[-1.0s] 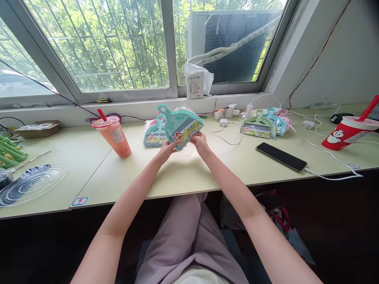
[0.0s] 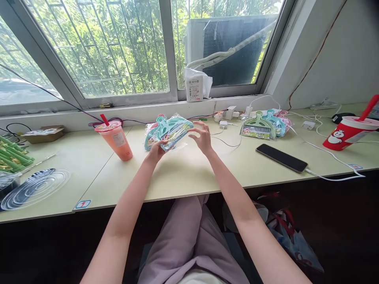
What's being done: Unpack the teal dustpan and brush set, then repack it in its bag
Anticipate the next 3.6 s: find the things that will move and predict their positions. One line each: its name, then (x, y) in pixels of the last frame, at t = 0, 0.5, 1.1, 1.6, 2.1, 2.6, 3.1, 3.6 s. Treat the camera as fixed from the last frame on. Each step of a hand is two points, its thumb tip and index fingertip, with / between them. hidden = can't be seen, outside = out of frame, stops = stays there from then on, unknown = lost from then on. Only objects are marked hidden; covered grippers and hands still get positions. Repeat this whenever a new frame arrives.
left hand: (167, 141)/(168, 139) (175, 147)/(174, 147) (176, 145)/(175, 142) (178, 142)/(165, 129) (168, 139)/(165, 134) (175, 140)/(164, 135) unknown
right hand: (190, 134)/(188, 130) (191, 131)/(192, 134) (190, 137)/(193, 137) (193, 134)/(195, 134) (187, 133)/(188, 134) (186, 139)/(188, 134) (192, 140)/(191, 138) (183, 141)/(182, 140)

